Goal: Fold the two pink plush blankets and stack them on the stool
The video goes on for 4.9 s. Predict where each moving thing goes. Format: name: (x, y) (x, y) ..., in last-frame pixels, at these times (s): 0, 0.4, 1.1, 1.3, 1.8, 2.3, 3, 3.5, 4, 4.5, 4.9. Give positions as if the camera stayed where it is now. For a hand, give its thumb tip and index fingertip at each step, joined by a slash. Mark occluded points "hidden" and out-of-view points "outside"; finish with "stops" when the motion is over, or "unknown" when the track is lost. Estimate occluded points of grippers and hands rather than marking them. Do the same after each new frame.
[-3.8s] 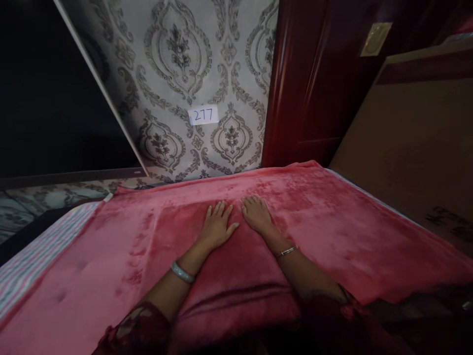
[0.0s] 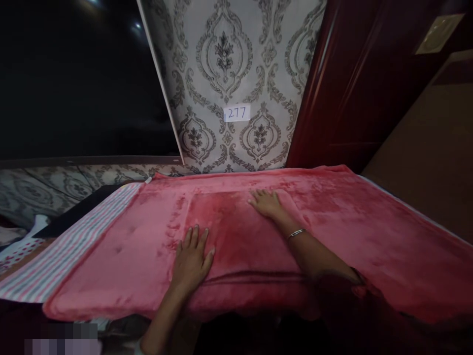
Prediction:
left hand: (210, 250)/(207, 232) (224, 209)/(221, 196) (224, 200)/(218, 194) (216, 200)/(207, 195) (201, 220)/(194, 224) (224, 272)/(227, 258) (223, 263)/(230, 249) (235, 276)/(247, 260) (210, 268)/(227, 252) (178, 266)/(197, 246) (191, 252)/(200, 234)
right hand: (248, 202)/(250, 193) (248, 194)/(248, 188) (252, 197)/(253, 195) (263, 197)/(265, 193) (293, 212)/(294, 203) (282, 267)/(269, 247) (283, 264)/(274, 248) (278, 273)/(266, 253) (296, 273)/(278, 246) (318, 271)/(296, 245) (314, 277)/(297, 249)

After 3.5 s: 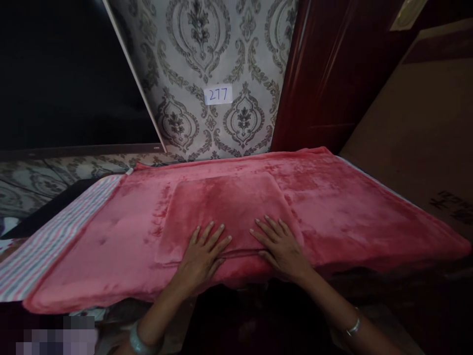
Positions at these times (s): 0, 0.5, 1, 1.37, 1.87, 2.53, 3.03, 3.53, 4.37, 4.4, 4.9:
folded pink plush blanket: (227, 213) (227, 213) (227, 213) (227, 213) (227, 213) (227, 213) (227, 213) (220, 215) (229, 193) stops
left hand: (220, 255)/(230, 239) (196, 251)/(212, 234) (164, 252)/(182, 232) (175, 237)/(183, 220) (216, 181)/(211, 172) (209, 184)/(203, 181) (176, 197)/(169, 194) (176, 201)/(173, 198) (185, 188)/(182, 185) (185, 189)/(181, 185) (191, 198)/(184, 186)
right hand: (259, 248)/(248, 231) (275, 245)/(259, 224) (294, 242)/(274, 221) (290, 247)/(276, 224) (251, 177)/(253, 168) (253, 184)/(256, 177) (271, 192)/(270, 185) (272, 196)/(269, 183) (281, 183)/(275, 179) (282, 184)/(277, 179) (278, 193)/(276, 180)

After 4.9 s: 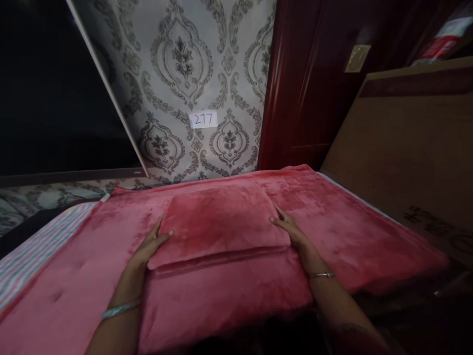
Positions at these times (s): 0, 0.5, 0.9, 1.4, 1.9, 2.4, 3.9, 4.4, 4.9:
right hand: (270, 218)/(267, 202) (270, 217)/(267, 202) (272, 212)/(267, 202) (271, 213)/(267, 203) (272, 212)/(268, 202) (271, 214)/(268, 202) (270, 213)/(266, 199) (270, 213)/(266, 197) (274, 208)/(267, 197)

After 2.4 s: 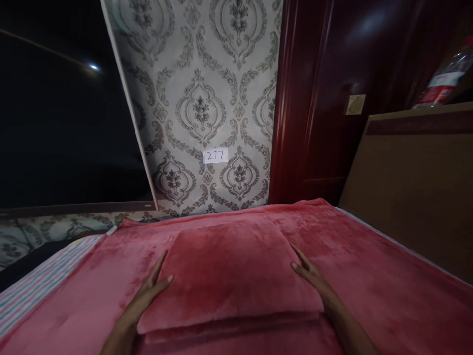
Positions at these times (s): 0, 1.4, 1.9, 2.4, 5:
folded pink plush blanket: (230, 276) (227, 272) (223, 274) (224, 272) (236, 300)
left hand: (174, 272)/(165, 250) (176, 273)/(173, 253) (172, 268)/(168, 251) (176, 262)/(168, 243) (181, 264)/(180, 260)

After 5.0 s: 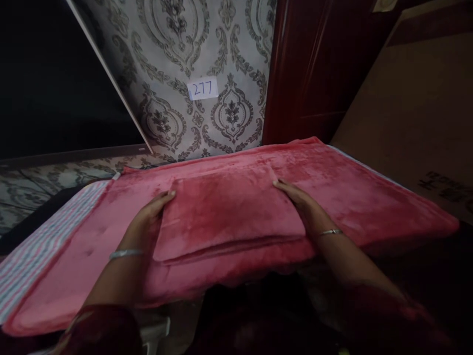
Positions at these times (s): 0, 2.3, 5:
left hand: (180, 192)/(179, 192) (200, 183)/(196, 175) unknown
right hand: (272, 181)/(268, 179) (300, 191)/(294, 186) unknown

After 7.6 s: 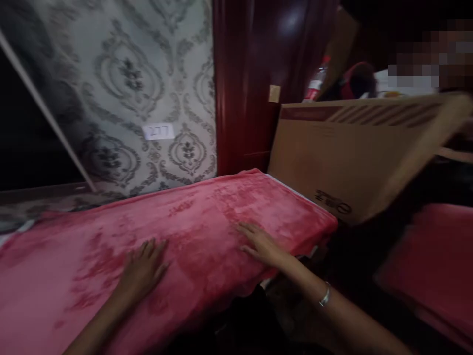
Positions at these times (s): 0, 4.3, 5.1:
large spread pink plush blanket: (185, 251) (196, 253) (183, 249)
left hand: (165, 261)/(165, 243) outside (6, 267)/outside
right hand: (240, 248)/(233, 228) (209, 227)/(206, 221) (194, 201)/(195, 196)

